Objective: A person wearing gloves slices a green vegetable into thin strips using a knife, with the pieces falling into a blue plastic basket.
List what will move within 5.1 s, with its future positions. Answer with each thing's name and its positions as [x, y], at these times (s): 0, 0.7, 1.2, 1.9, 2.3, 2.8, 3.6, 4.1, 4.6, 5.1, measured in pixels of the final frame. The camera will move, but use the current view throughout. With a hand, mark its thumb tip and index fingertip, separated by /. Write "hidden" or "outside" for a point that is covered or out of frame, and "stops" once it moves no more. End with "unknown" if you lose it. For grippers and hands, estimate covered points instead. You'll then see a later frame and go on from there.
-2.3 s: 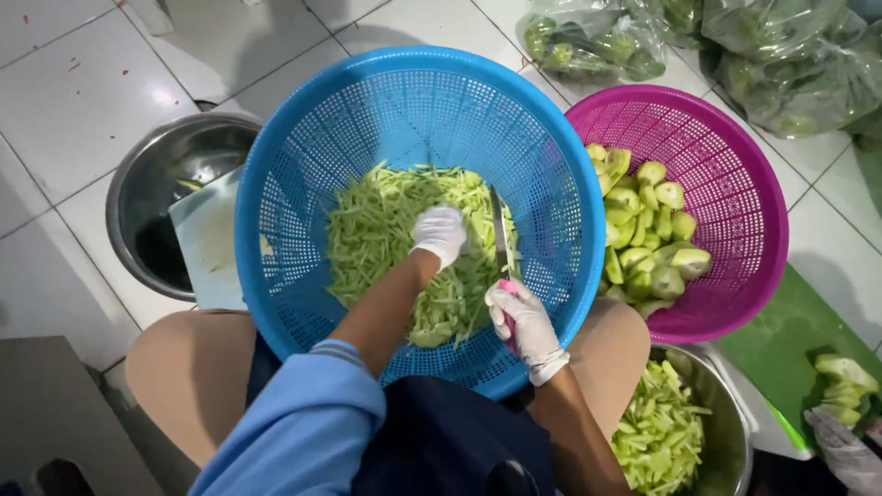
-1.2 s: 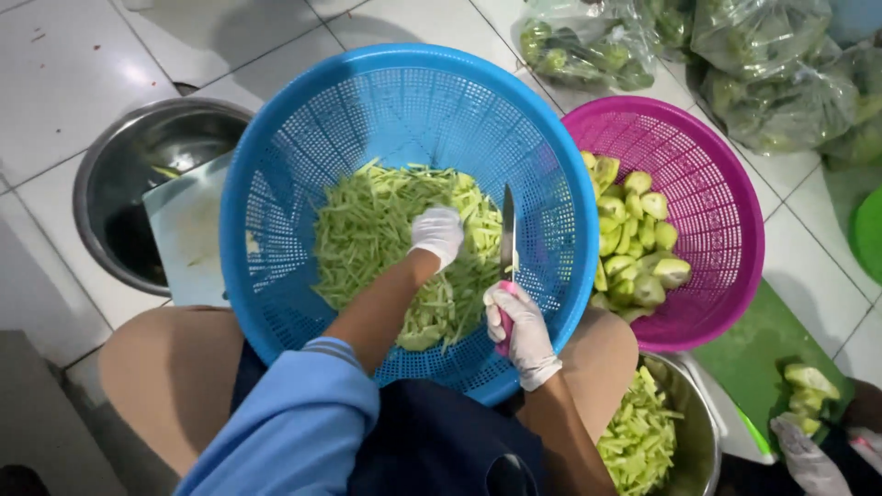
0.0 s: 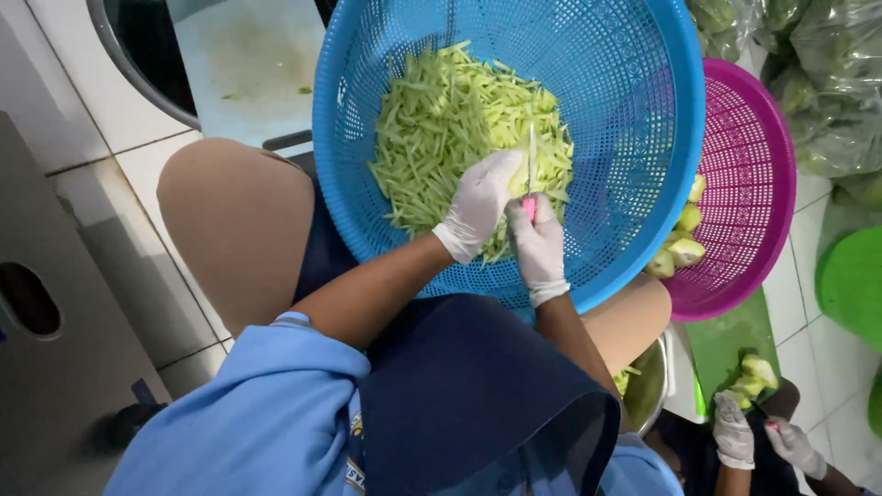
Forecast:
knife with pink handle: [532, 176] [522, 185] [510, 200] [532, 183] [560, 168] [520, 191] [593, 181] [606, 193] [600, 197] [531, 194]
pale green vegetable slice: [518, 171] [510, 150] [492, 140] [519, 153] [534, 164] [506, 149] hidden hidden hidden hidden
pale green vegetable slice: hidden hidden hidden hidden hidden hidden hidden hidden [551, 110] [513, 127]
left hand: [520, 156]/[529, 153] [510, 140]/[523, 140] [492, 126]/[507, 122] [522, 141]/[519, 136] [542, 156]/[546, 150] [508, 137]/[505, 129] [511, 175]/[499, 156] [528, 134]/[526, 134] [557, 111]/[540, 112] [515, 124]/[507, 121]
right hand: [510, 207]/[512, 217] [506, 226]/[508, 237] [496, 244]/[499, 251] [513, 227]/[517, 238] [541, 202]/[542, 218] [505, 239]/[505, 247] [572, 210]/[571, 220] [584, 211]/[578, 234] [577, 219]/[571, 231] [519, 235]/[514, 232]

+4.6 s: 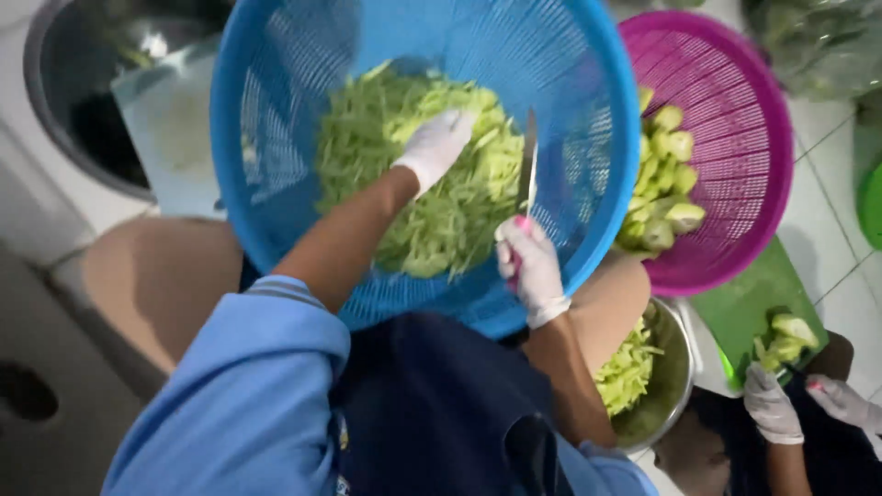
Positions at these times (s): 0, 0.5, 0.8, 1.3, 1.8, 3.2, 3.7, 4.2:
knife with pink handle: [526, 196] [457, 208] [455, 209] [475, 197] [474, 215] [488, 199] [471, 213] [488, 207]
pale green vegetable slice: [471, 116] [431, 143] [440, 158] [457, 175] [442, 169] [453, 177] stops
left hand: [474, 117]/[465, 119] [428, 141]/[427, 138] [436, 143]/[436, 143] [450, 175]/[457, 170] [434, 153]/[434, 146] [456, 194]/[457, 173] [451, 178]/[461, 173] [452, 171]/[461, 165]
right hand: [509, 222]/[507, 236] [456, 250]/[450, 247] [454, 253]/[455, 249] [467, 231]/[465, 235] [471, 258]/[468, 261] [479, 241]/[479, 249] [466, 255]/[468, 264] [480, 255]/[477, 259]

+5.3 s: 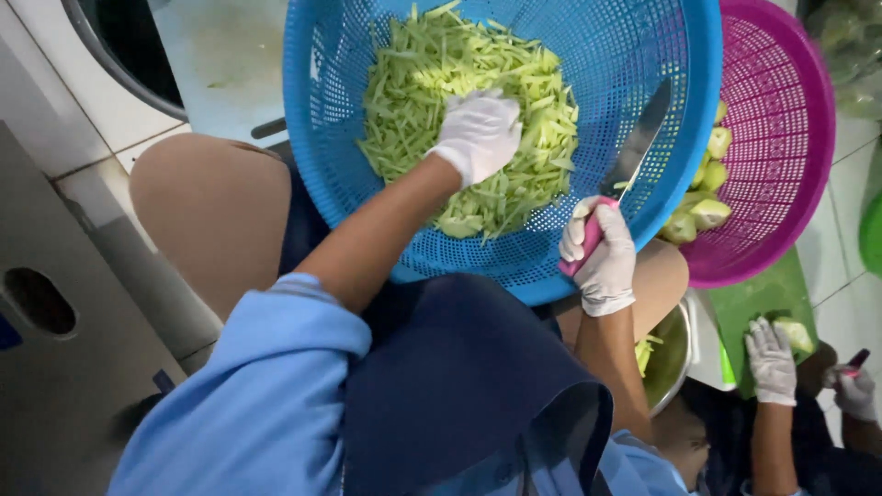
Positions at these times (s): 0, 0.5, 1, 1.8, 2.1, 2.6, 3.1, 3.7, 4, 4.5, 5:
knife with pink handle: [622, 176] [601, 183] [599, 188] [547, 190] [507, 177] [524, 193] [527, 178] [576, 179] [567, 185] [517, 166] [508, 143]
pale green vegetable slice: hidden hidden hidden [503, 98] [497, 105] [503, 114] [510, 137] hidden hidden hidden hidden
pale green vegetable slice: hidden hidden hidden hidden hidden hidden hidden hidden hidden [482, 85] [491, 120]
left hand: [514, 126]/[504, 125] [517, 133]/[506, 133] [526, 120]/[508, 119] [493, 88]/[485, 79] [490, 99]/[479, 95] [495, 108]/[491, 105] [505, 152]/[520, 147] [447, 92]/[447, 87] [452, 131]/[454, 120] [476, 75]/[480, 78] [485, 113]/[486, 107]
right hand: [605, 207]/[585, 211] [587, 216]/[564, 218] [581, 213]/[563, 218] [528, 217]/[525, 230] [496, 228]/[498, 228] [508, 235]/[512, 243] [514, 225]/[514, 227] [561, 212]/[547, 214] [556, 208]/[544, 216] [503, 208]/[504, 205] [498, 190]/[502, 195]

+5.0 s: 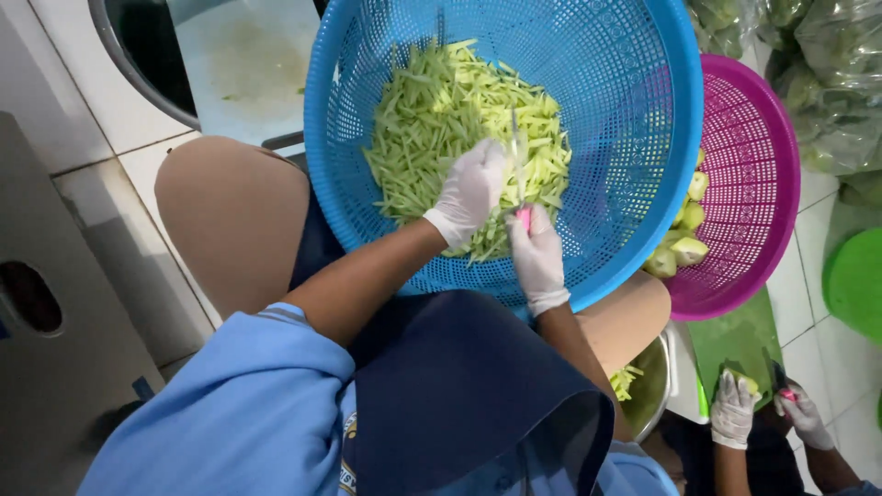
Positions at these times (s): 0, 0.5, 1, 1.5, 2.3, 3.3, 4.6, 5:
knife with pink handle: [520, 176] [512, 214] [523, 199] [538, 192] [523, 191] [557, 188] [650, 208] [646, 210]
pale green vegetable slice: [507, 154] [502, 145] [510, 162] [528, 182] [515, 167] [531, 198] hidden hidden
left hand: [504, 147]/[502, 143] [498, 140]/[498, 140] [502, 154]/[513, 154] [534, 169]/[535, 171] [513, 151]/[520, 146] [528, 216]/[533, 202] [519, 180]/[514, 178] [501, 149]/[508, 129]
right hand: [508, 219]/[511, 223] [500, 259]/[504, 260] [514, 242]/[513, 244] [523, 225]/[521, 229] [511, 241]/[509, 244] [545, 220]/[536, 226] [636, 241]/[614, 242] [631, 239]/[612, 237]

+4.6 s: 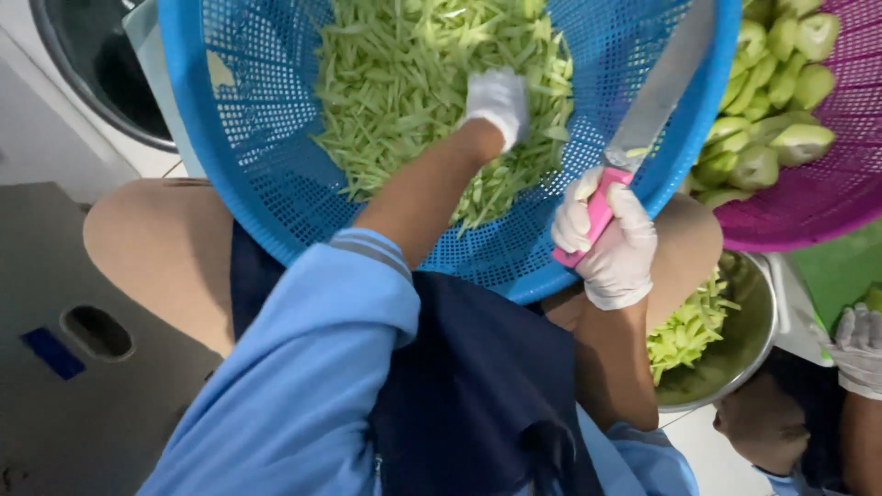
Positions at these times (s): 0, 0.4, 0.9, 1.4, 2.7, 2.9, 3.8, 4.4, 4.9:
knife with pink handle: [634, 138] [634, 138] [635, 137] [602, 153] [510, 136] [476, 158] [489, 133] [464, 154] [484, 150]
pale green vegetable slice: hidden hidden hidden hidden [451, 55] [454, 78] [454, 117] [439, 102] [465, 92]
left hand: [513, 104]/[508, 102] [476, 75]/[481, 44] [535, 99]/[534, 97] [486, 77]/[494, 91] [443, 58]/[456, 58] [436, 73]/[437, 66] [456, 112]/[467, 100] [423, 91]/[445, 86] [463, 100]/[472, 81]
right hand: [618, 189]/[588, 196] [619, 182]/[591, 186] [623, 166]/[593, 173] [598, 175]/[565, 184] [498, 194]/[491, 192] [473, 207]/[468, 202] [485, 176]/[484, 189] [470, 204]/[469, 210] [479, 202]/[482, 211]

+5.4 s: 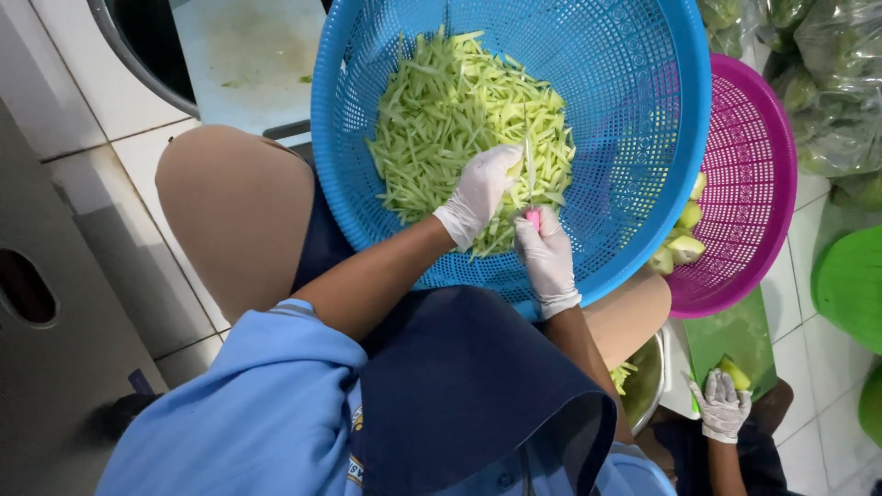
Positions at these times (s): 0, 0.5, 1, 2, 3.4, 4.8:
knife with pink handle: [531, 179] [513, 195] [530, 186] [617, 202] [606, 212] [606, 198]
pale green vegetable slice: [518, 163] [504, 152] [515, 161] hidden hidden hidden
left hand: [527, 182]/[526, 147] [505, 141]/[517, 143] [513, 168]/[515, 141] [502, 140]/[498, 136] [468, 131]/[461, 127] [501, 204]/[490, 204]
right hand: [518, 221]/[516, 225] [503, 240]/[503, 247] [516, 228]/[518, 235] [603, 230]/[585, 234] [588, 245]/[576, 241] [565, 221]/[560, 223]

